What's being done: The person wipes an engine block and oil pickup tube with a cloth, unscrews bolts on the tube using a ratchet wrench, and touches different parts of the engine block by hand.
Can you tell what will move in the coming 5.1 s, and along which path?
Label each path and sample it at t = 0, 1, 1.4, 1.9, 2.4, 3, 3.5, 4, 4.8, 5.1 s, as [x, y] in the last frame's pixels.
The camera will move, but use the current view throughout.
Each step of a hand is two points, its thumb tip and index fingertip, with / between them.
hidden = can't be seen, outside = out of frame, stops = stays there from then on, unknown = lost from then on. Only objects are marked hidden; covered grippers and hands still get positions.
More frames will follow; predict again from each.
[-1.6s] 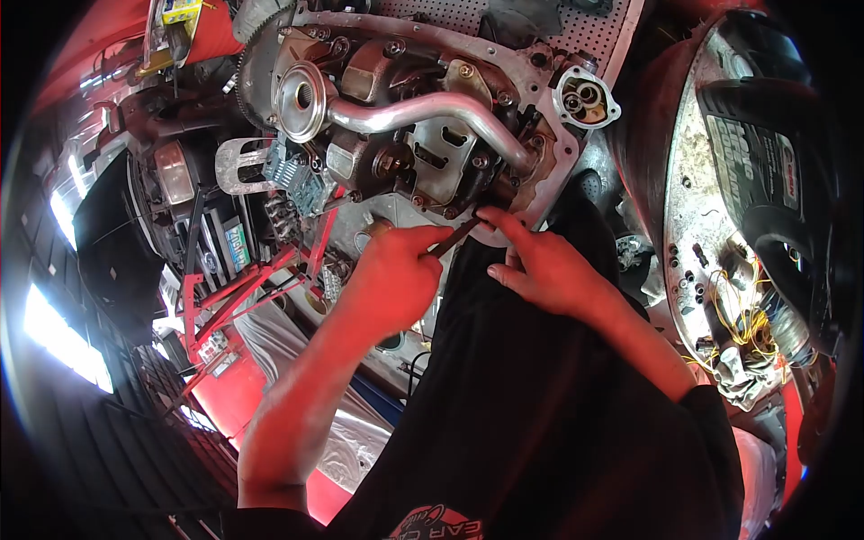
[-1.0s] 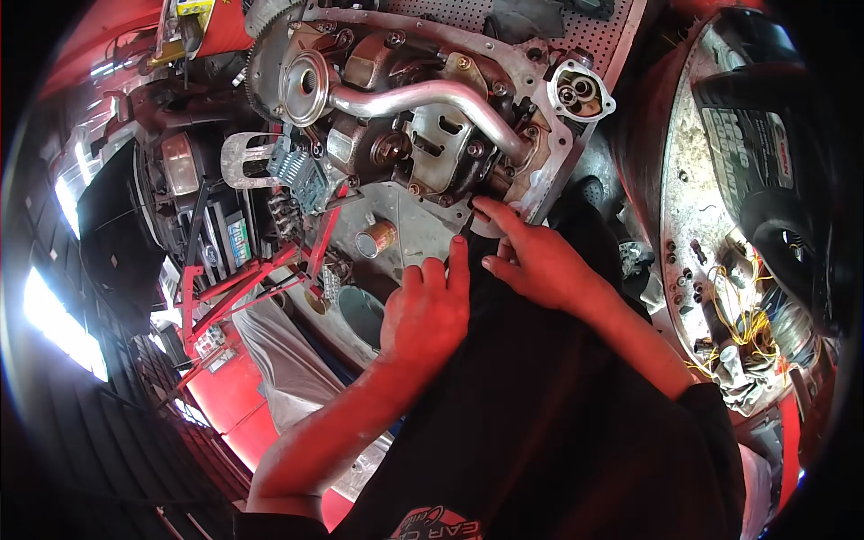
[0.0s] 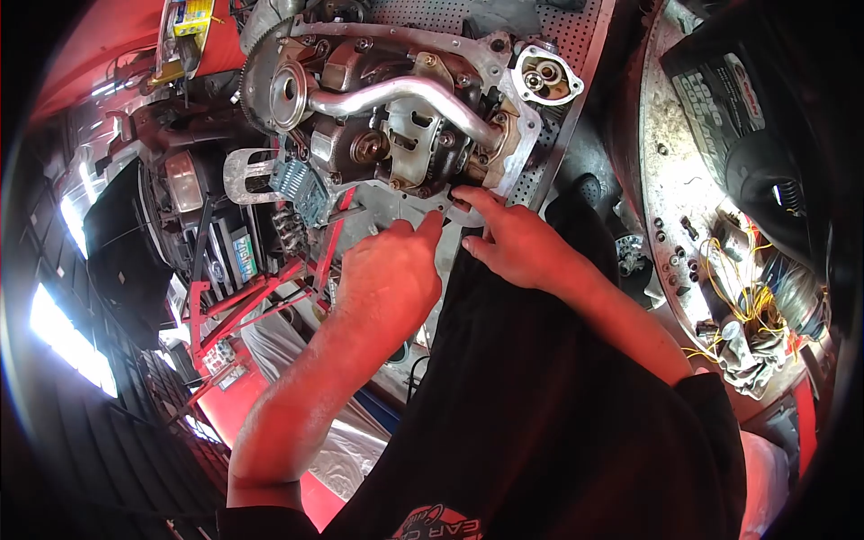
thin dark metal scraper blade: [447, 212] [444, 205] [441, 206] [436, 210] [440, 208] [441, 205] [459, 220] [473, 248] [432, 200] [431, 198]
left hand: [416, 259]/[430, 218] [410, 255]/[432, 209] [415, 254]/[425, 212] [407, 260]/[428, 214] [419, 253]/[416, 233] [423, 249]/[425, 211] [425, 268]/[442, 226] [432, 273]/[450, 245] [398, 245]/[409, 215] [398, 243]/[410, 215]
right hand: [474, 245]/[463, 194] [471, 248]/[470, 195] [468, 244]/[468, 195] [462, 244]/[464, 197] [461, 240]/[466, 191] [463, 242]/[465, 195] [485, 255]/[488, 207] [565, 251]/[570, 232] [474, 232]/[479, 184] [474, 234]/[480, 185]

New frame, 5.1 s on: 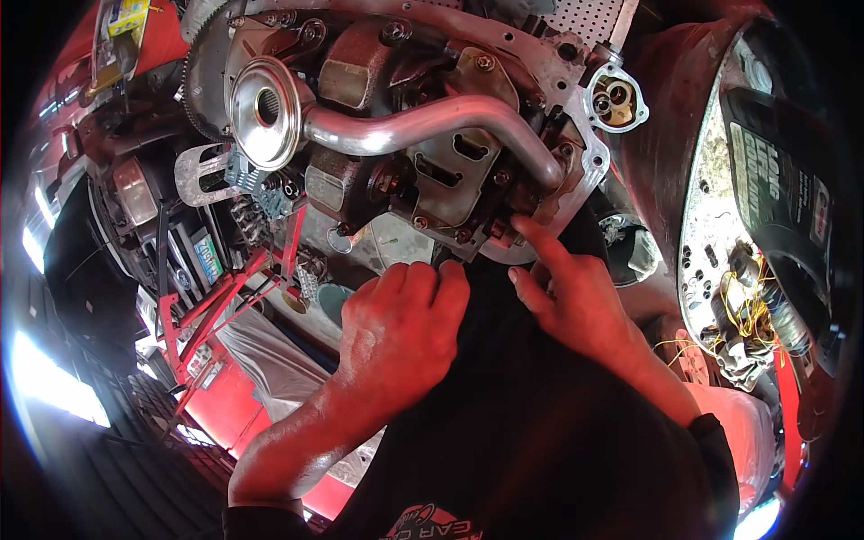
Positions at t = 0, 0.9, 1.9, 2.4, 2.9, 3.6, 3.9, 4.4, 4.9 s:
thin dark metal scraper blade: [477, 247] [474, 240] [480, 226] [472, 242] [476, 239] [475, 242] [475, 242] [472, 238] [491, 232]
left hand: [438, 304]/[454, 271] [441, 299]/[449, 269] [456, 279]/[451, 267] [440, 277]/[444, 262] [438, 298]/[446, 275] [434, 299]/[447, 272] [428, 294]/[445, 272] [438, 284]/[442, 269] [450, 268]/[450, 266]
right hand: [520, 280]/[524, 220] [496, 282]/[513, 218] [496, 285]/[513, 213] [501, 281]/[506, 213] [499, 290]/[507, 221] unknown

